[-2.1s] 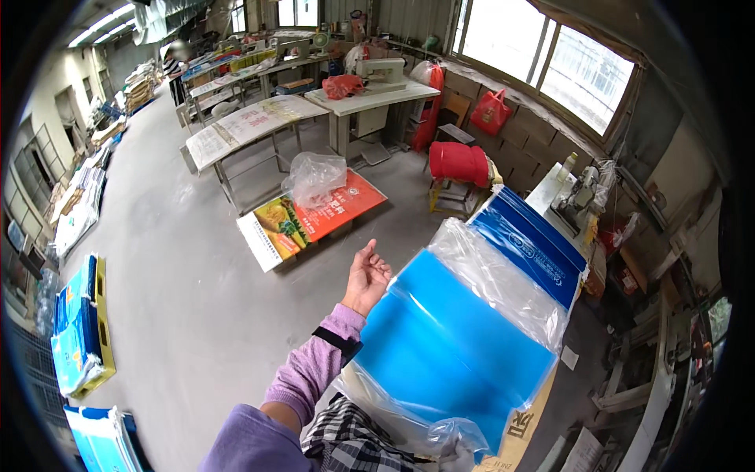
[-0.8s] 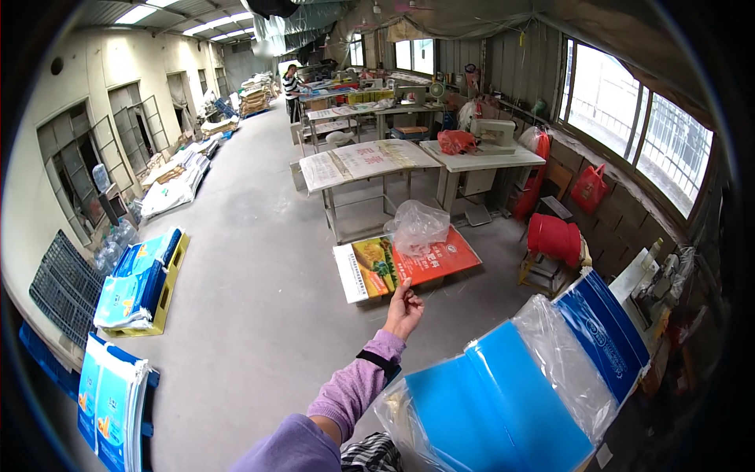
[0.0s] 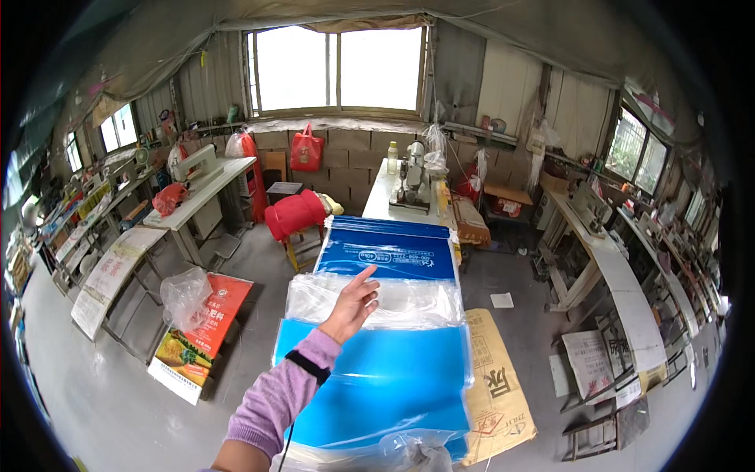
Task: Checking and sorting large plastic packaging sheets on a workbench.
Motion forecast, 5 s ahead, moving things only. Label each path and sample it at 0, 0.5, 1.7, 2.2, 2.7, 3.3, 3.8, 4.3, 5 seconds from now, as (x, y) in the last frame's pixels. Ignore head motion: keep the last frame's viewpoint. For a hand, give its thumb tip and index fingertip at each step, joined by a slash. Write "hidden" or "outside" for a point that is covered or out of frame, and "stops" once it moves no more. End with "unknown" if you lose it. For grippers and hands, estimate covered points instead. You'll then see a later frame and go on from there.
clear plastic liner: (395, 451) (395, 451) (410, 449) (418, 432) (306, 446) (302, 445) (299, 443) (430, 458) (369, 443)
left hand: (375, 285)/(374, 267) (377, 290)/(377, 255) (405, 432)/(401, 432) (411, 430)/(409, 427) (439, 432)/(438, 432) (441, 436)/(437, 435) (441, 442)/(443, 442) (429, 446)/(425, 445) (424, 432)/(416, 436)
right hand: (422, 446)/(414, 445) (422, 453)/(416, 448) (423, 448)/(419, 443) (424, 443)/(422, 434) (424, 446)/(423, 432) (430, 449)/(429, 436) (437, 451)/(434, 441) (431, 461)/(430, 456) (443, 467)/(446, 463)

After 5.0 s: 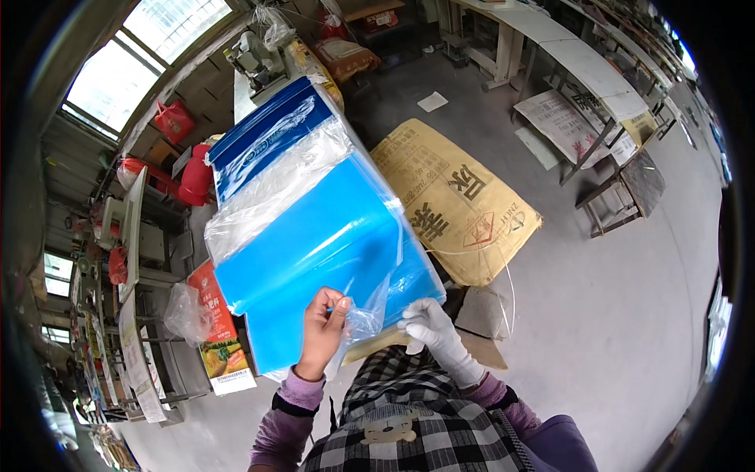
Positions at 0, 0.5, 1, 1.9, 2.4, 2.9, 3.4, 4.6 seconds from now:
clear plastic liner: (361, 321) (344, 321) (353, 297) (356, 273) (371, 273) (376, 297) (389, 289) (342, 313)
light blue packaging sheet: (330, 295) (330, 295) (330, 295) (330, 295) (382, 301) (343, 306) (346, 302) (329, 304)
left hand: (349, 298)/(345, 307) (354, 308)/(358, 294) (366, 276)/(372, 262) (376, 244)/(379, 246) (373, 221)/(373, 235) (390, 229)/(398, 240) (393, 239)/(396, 240) (437, 242)/(432, 235)
right hand: (408, 324)/(414, 317) (389, 298)/(391, 302) (406, 265)/(413, 255) (396, 245)/(391, 238) (425, 246)/(427, 234) (410, 257)/(409, 245) (420, 258)/(416, 247) (411, 232)/(416, 225)

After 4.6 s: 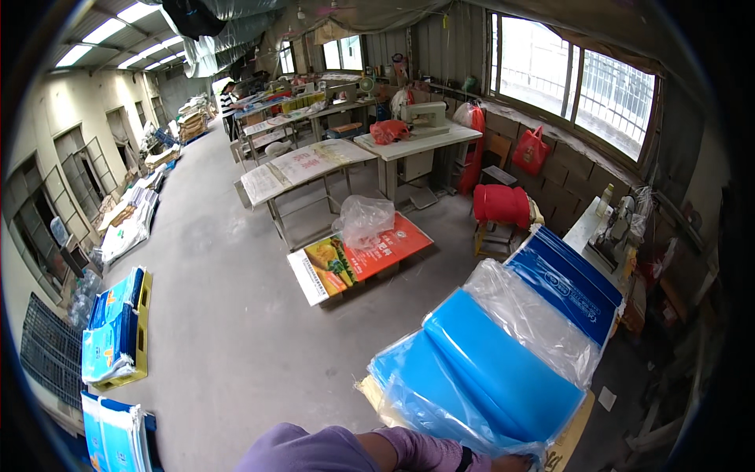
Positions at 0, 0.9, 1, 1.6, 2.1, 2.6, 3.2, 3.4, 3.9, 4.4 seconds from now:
clear plastic liner: (436, 415) (468, 439) (468, 438) (450, 439) (432, 422) (451, 429) (456, 401) (450, 401) (460, 400) (439, 420)
light blue packaging sheet: (436, 395) (467, 419) (465, 418) (454, 417) (444, 411) (456, 414) (456, 400) (453, 399) (461, 401) (445, 418)
left hand: outside/(514, 468) outside outside (408, 411)/(409, 397) (381, 364)/(372, 344) (392, 347)/(392, 346) (391, 321)/(398, 317) (399, 328)/(406, 329) (413, 331)/(414, 329) (388, 337)/(390, 332)
right hand: (533, 465)/(535, 464) outside outside/(523, 471) outside/(531, 466) outside outside outside outside outside outside

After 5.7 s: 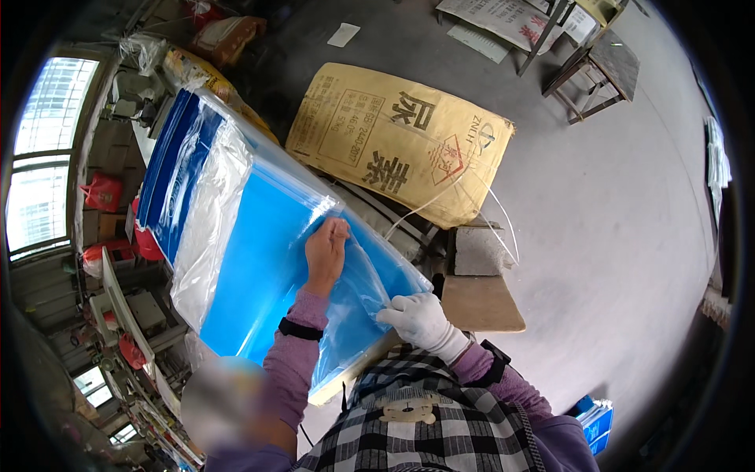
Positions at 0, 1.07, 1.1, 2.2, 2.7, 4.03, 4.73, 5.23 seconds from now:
clear plastic liner: (354, 301) (338, 327) (338, 329) (320, 344) (294, 362) hidden hidden hidden
light blue packaging sheet: (354, 301) (335, 325) (335, 328) (314, 333) (294, 357) hidden hidden hidden
clear plastic liner: (212, 218) (212, 218) (212, 218) (212, 218) (219, 297) (353, 335) (341, 334) (345, 333)
light blue packaging sheet: (260, 260) (260, 260) (260, 260) (260, 260) (249, 288) (275, 373) stops
left hand: (351, 227)/(344, 241) (280, 390)/(285, 373) (276, 393)/(284, 374) (213, 326)/(208, 324) (228, 362)/(221, 371) (347, 369)/(335, 352) (321, 374)/(322, 356) (293, 348)/(301, 338)
right hand: (391, 317)/(385, 319) (433, 284)/(416, 276) (436, 286)/(419, 274) (374, 273)/(362, 256) (298, 333)/(294, 314) (366, 365)/(343, 342) (326, 385)/(340, 364) (361, 350)/(368, 355)

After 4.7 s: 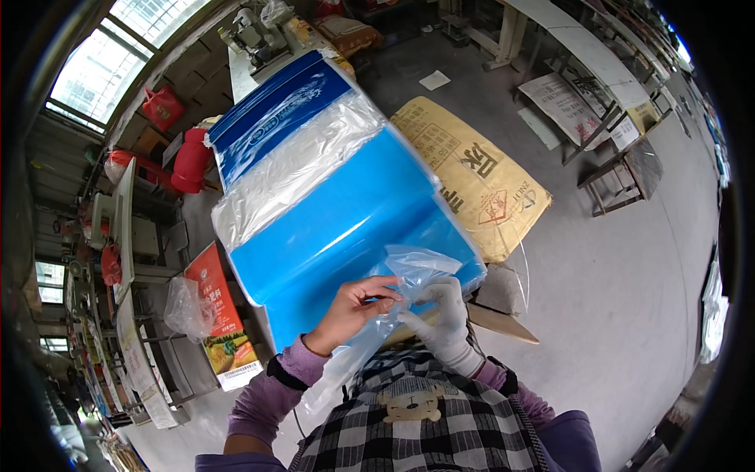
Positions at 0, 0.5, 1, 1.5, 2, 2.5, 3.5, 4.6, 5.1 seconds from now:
clear plastic liner: (395, 295) (391, 301) (386, 226) hidden hidden hidden hidden (373, 299) (380, 289)
light blue packaging sheet: (360, 277) (360, 277) (360, 277) (360, 277) (360, 277) (360, 277) (457, 227) (335, 298) (311, 296)
left hand: (391, 306)/(399, 288) (359, 282)/(372, 275) (378, 239)/(386, 218) (381, 213)/(387, 201) (383, 224)/(386, 207) (372, 209)/(381, 192) (403, 228)/(404, 220) (258, 357)/(261, 349) (256, 339)/(252, 327)
right hand: (403, 310)/(426, 290) (432, 296)/(440, 299) (437, 250)/(435, 246) (419, 234)/(423, 225) (417, 229)/(419, 217) (416, 204)/(414, 198) (426, 212)/(429, 214) (477, 226)/(465, 215) (493, 220)/(480, 210)

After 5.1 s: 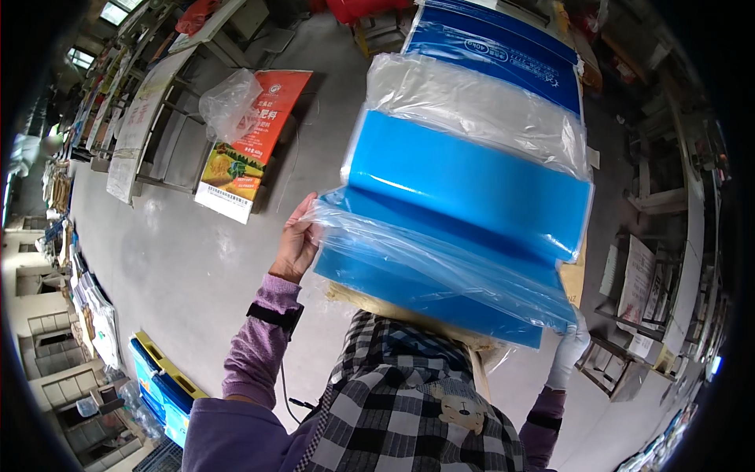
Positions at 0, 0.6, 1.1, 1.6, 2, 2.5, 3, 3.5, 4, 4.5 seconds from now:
clear plastic liner: (436, 262) (436, 263) (438, 268) (431, 290) (484, 306) (515, 300) (471, 281) (431, 279) (432, 277) (427, 293)
light blue packaging sheet: (442, 248) (442, 253) (444, 262) (434, 282) (474, 283) (507, 293) (462, 267) (434, 268) (436, 269) (432, 282)
left hand: (310, 210)/(313, 193) (318, 202)/(329, 202) (335, 207)/(341, 201) (326, 198)/(332, 197) (520, 288)/(510, 276) (552, 267)/(540, 263) (520, 361)/(522, 362) (306, 205)/(335, 194) (324, 184)/(330, 205) (332, 175)/(333, 186)
right hand: (572, 320)/(573, 306) (578, 317)/(578, 308) (571, 328)/(572, 317) (531, 340)/(532, 329) (528, 341)/(526, 328) (520, 339)/(518, 339) (541, 334)/(536, 334) (533, 345)/(529, 343) (532, 353)/(528, 346) (530, 347)/(534, 333)

